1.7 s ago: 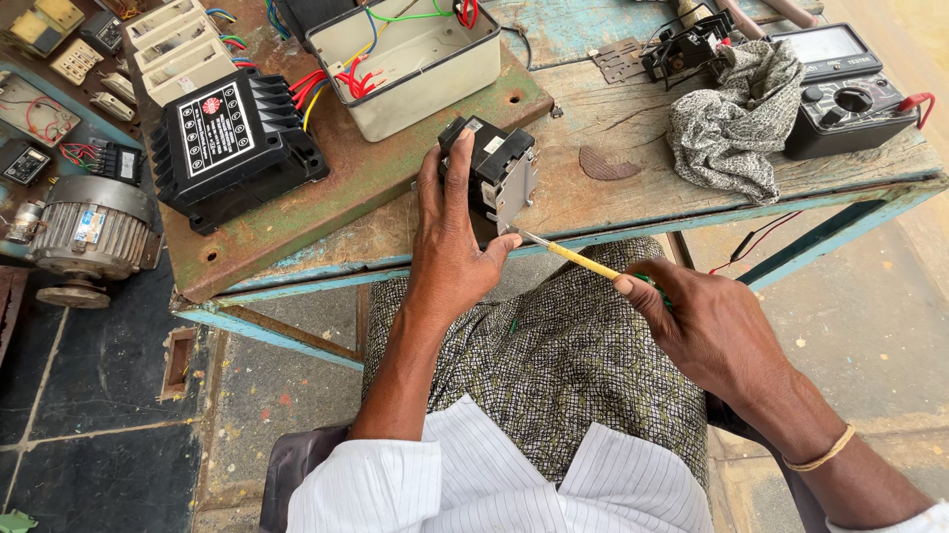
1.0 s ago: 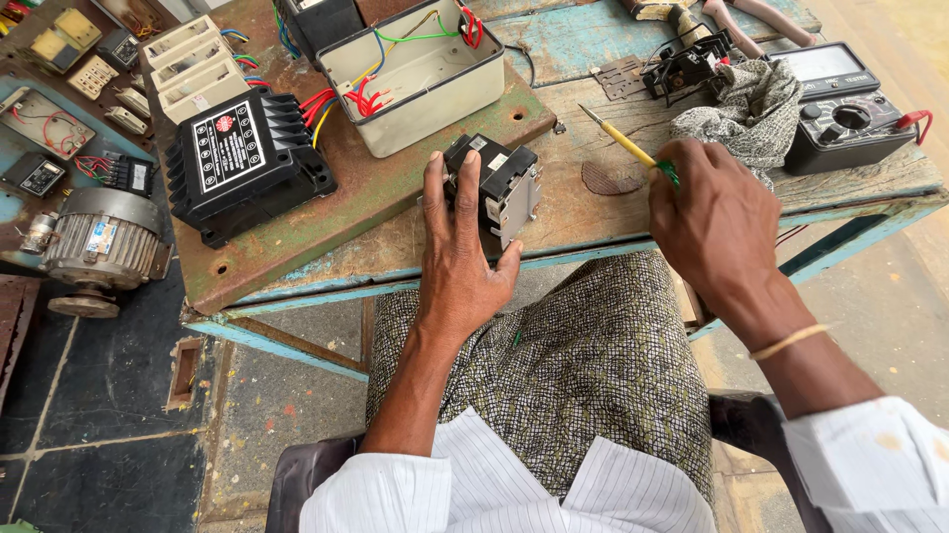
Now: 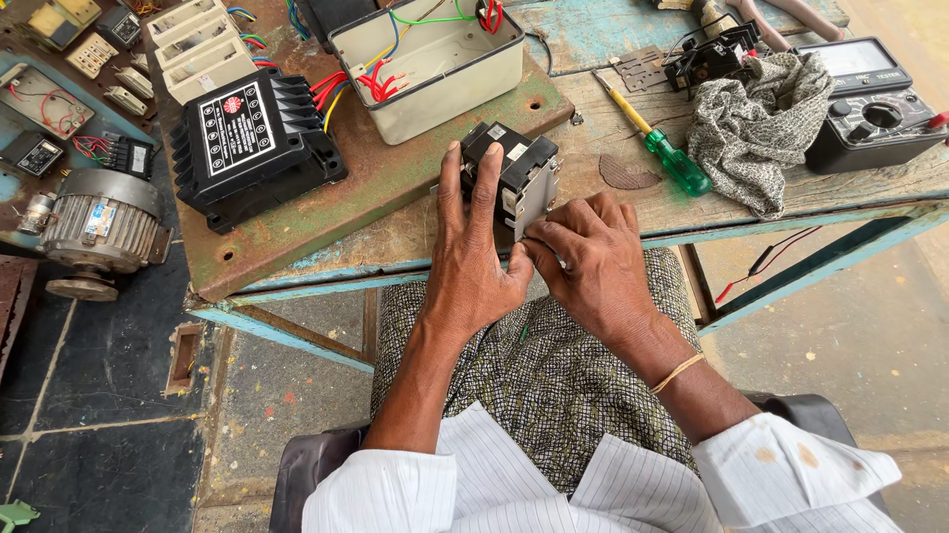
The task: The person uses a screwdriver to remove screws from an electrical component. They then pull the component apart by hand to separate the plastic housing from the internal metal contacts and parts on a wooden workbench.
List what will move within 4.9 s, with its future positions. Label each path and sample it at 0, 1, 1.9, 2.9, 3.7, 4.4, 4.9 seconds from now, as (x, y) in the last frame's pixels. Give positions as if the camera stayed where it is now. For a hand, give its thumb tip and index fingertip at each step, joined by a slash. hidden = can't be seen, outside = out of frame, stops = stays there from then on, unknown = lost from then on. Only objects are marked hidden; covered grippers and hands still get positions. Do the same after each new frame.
green-handled screwdriver with yellow shaft: (651, 136) (651, 136) (651, 136) (649, 133) (703, 218) (696, 228) (687, 237)
left hand: (513, 251)/(487, 146) (519, 238)/(484, 148) (523, 240)/(483, 149) (538, 210)/(490, 136) (560, 177)/(529, 140) stops
right hand: (527, 253)/(532, 230) (619, 179)/(619, 175) (551, 224)/(558, 215) (669, 164)/(704, 161) (741, 239)/(746, 215) (743, 237)/(729, 236) (702, 248)/(708, 235)

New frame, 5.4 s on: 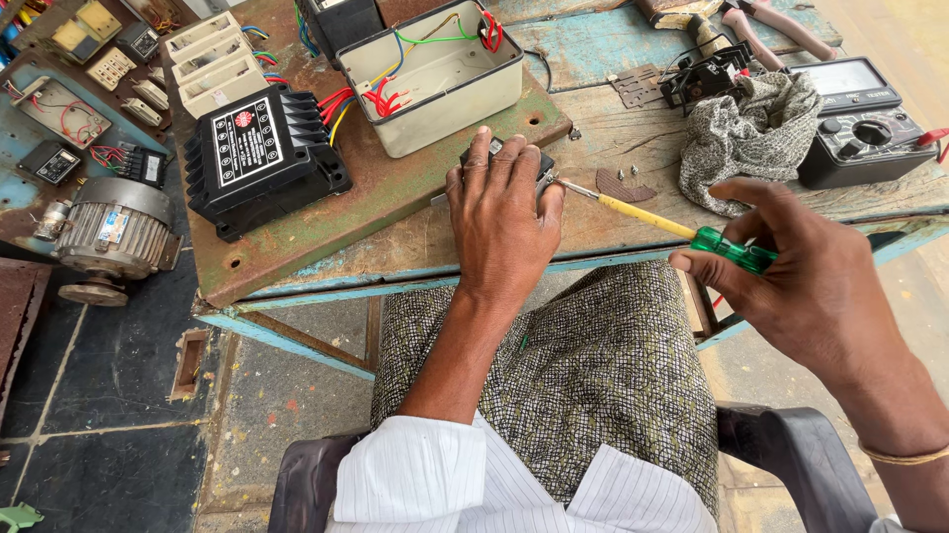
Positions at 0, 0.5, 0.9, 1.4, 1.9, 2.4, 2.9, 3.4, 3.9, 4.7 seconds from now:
green-handled screwdriver with yellow shaft: (694, 235) (694, 237) (686, 241) (691, 234) (655, 142) (636, 157) stops
right hand: (687, 268)/(715, 201) (681, 260)/(714, 225) (669, 272)/(717, 210) (678, 261)/(720, 234) (648, 154)/(678, 145) (548, 186)/(551, 170) (547, 187)/(556, 182) (541, 188)/(553, 182) (544, 189)/(554, 185) (636, 187)/(644, 178)

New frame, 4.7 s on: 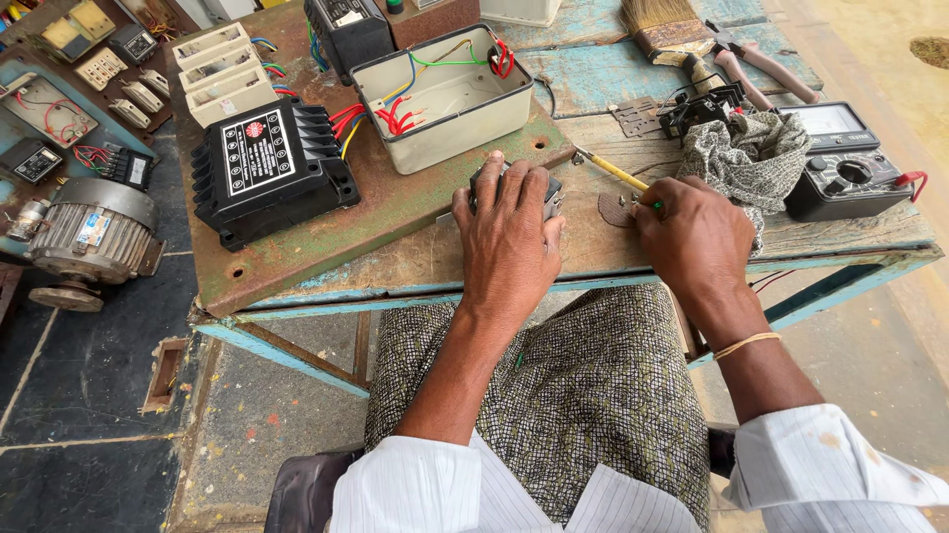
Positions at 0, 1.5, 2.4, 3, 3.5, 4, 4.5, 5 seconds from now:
green-handled screwdriver with yellow shaft: (642, 188) (622, 178) stops
grey metal base plate: hidden (578, 227) (611, 94) (603, 117) stops
left hand: (564, 227)/(542, 175) (530, 280)/(536, 188) (548, 252)/(525, 177) (543, 250)/(519, 177) (515, 251)/(497, 168) (500, 248)/(506, 174) (546, 222)/(498, 169) (535, 208)/(486, 160)
right hand: (640, 214)/(648, 206) (562, 250)/(582, 203) (597, 104)/(631, 58) (608, 136)/(624, 82) (541, 250)/(559, 196) (510, 247)/(550, 197) (524, 240)/(555, 185) (518, 233)/(555, 181)

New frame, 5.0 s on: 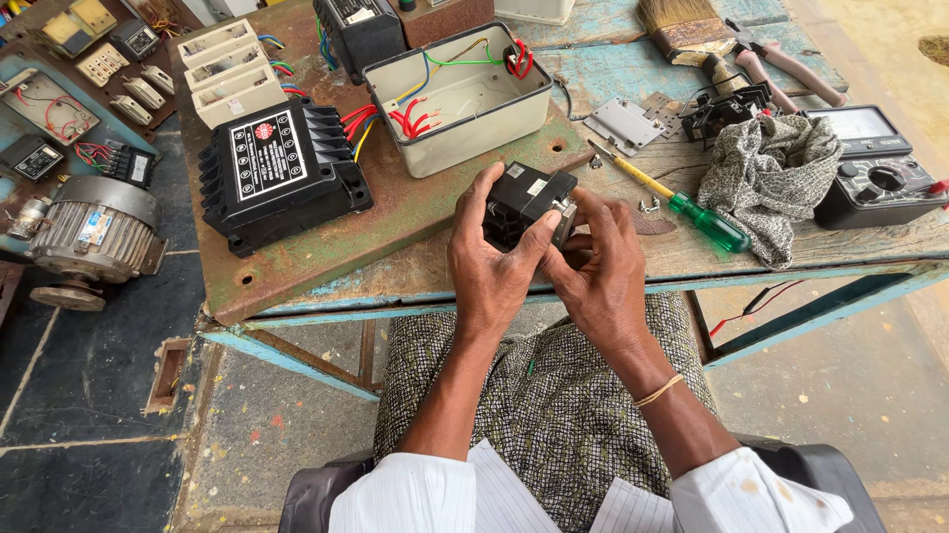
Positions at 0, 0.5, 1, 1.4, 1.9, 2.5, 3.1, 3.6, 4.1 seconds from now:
black contactor housing: (529, 206) (542, 196) (545, 193) (545, 189) (546, 188) (550, 189) (559, 204) (562, 204) (567, 206)
white coil with metal core: hidden (579, 208) (585, 196) (582, 186) (586, 181) (591, 181) (623, 152) (692, 139) (647, 133)
left hand: (551, 217)/(501, 166) (567, 193)/(531, 164) (569, 173)/(529, 157) (559, 167)/(523, 154) (552, 164)/(523, 156) (553, 165)/(524, 157) (549, 162)/(523, 158) (550, 163)/(530, 157) (553, 170)/(539, 159)
right hand: (533, 241)/(571, 188) (548, 223)/(584, 163) (550, 211)/(579, 155) (550, 202)/(580, 149) (553, 198)/(583, 145) (550, 196)/(582, 151) (608, 166)/(628, 145) (724, 112)/(695, 120) (644, 106)/(645, 126)

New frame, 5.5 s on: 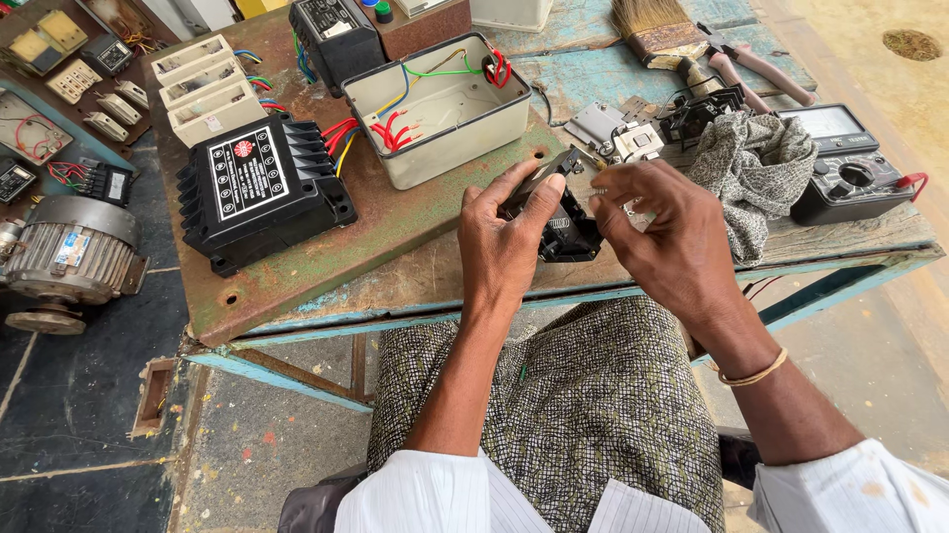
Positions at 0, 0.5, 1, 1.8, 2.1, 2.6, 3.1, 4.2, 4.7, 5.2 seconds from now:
green-handled screwdriver with yellow shaft: (646, 194) (646, 194) (646, 194) (646, 194) (649, 196) (653, 199) (667, 177) (612, 91) (615, 93) (607, 99)
black contactor housing: (558, 212) (548, 205) (527, 205) (532, 200) (535, 201) (531, 197) (535, 207) (561, 230) stops
left hand: (560, 183)/(536, 163) (556, 178)/(526, 165) (548, 190)/(498, 163) (570, 227)/(499, 151) (569, 236)/(508, 154) (554, 252)/(578, 187) (553, 268)/(590, 211) (585, 182)/(585, 173) (587, 180)/(586, 173) (590, 189)/(579, 182)
right hand: (596, 205)/(599, 184) (560, 234)/(566, 214) (602, 211)/(610, 197) (609, 207)/(604, 193) (644, 200)/(631, 191) (663, 222)/(677, 203) (682, 181)/(724, 149) (599, 10)/outside (598, 15)/outside outside

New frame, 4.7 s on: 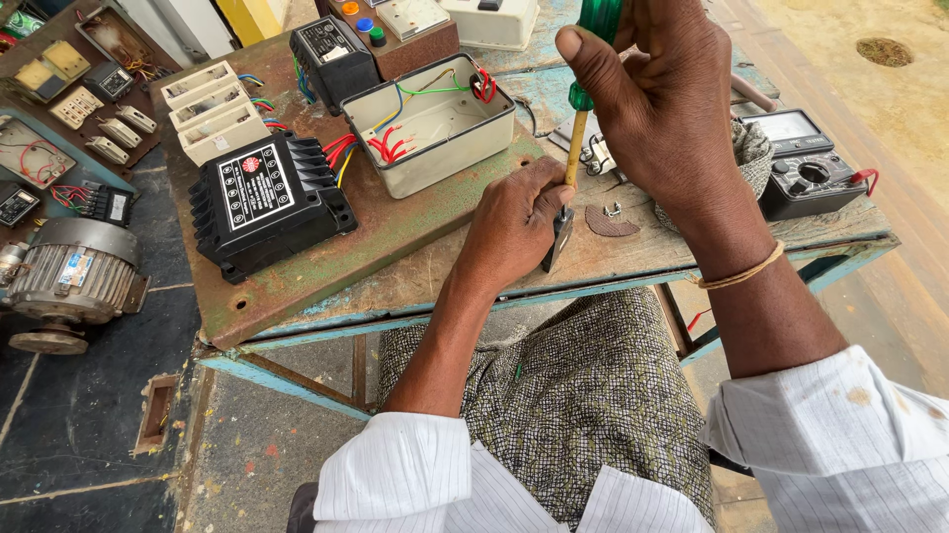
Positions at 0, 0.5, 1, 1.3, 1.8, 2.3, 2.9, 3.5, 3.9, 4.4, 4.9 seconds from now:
green-handled screwdriver with yellow shaft: (581, 104) (582, 107) (583, 108) (582, 112) (565, 117) (584, 114) (584, 121) (585, 116) (583, 118) (591, 116) (585, 105)
left hand: (571, 187)/(570, 181) (575, 195)/(565, 189) (576, 197)/(563, 196) (578, 171)/(587, 147) (577, 169)/(575, 157) (573, 188)/(581, 178) (577, 188)/(574, 182) (576, 183)/(579, 179) (579, 182)/(584, 175) (584, 187)/(583, 176) (581, 178)/(590, 177)
right hand: (572, 42)/(588, 12) outside/(584, 4) outside/(603, 23) outside/(587, 36) (541, 161)/(539, 138) (561, 159)/(563, 127) (560, 161)/(560, 134) (554, 166)/(559, 129) (553, 165)/(561, 131) (564, 156)/(565, 134) (573, 143)/(565, 113)

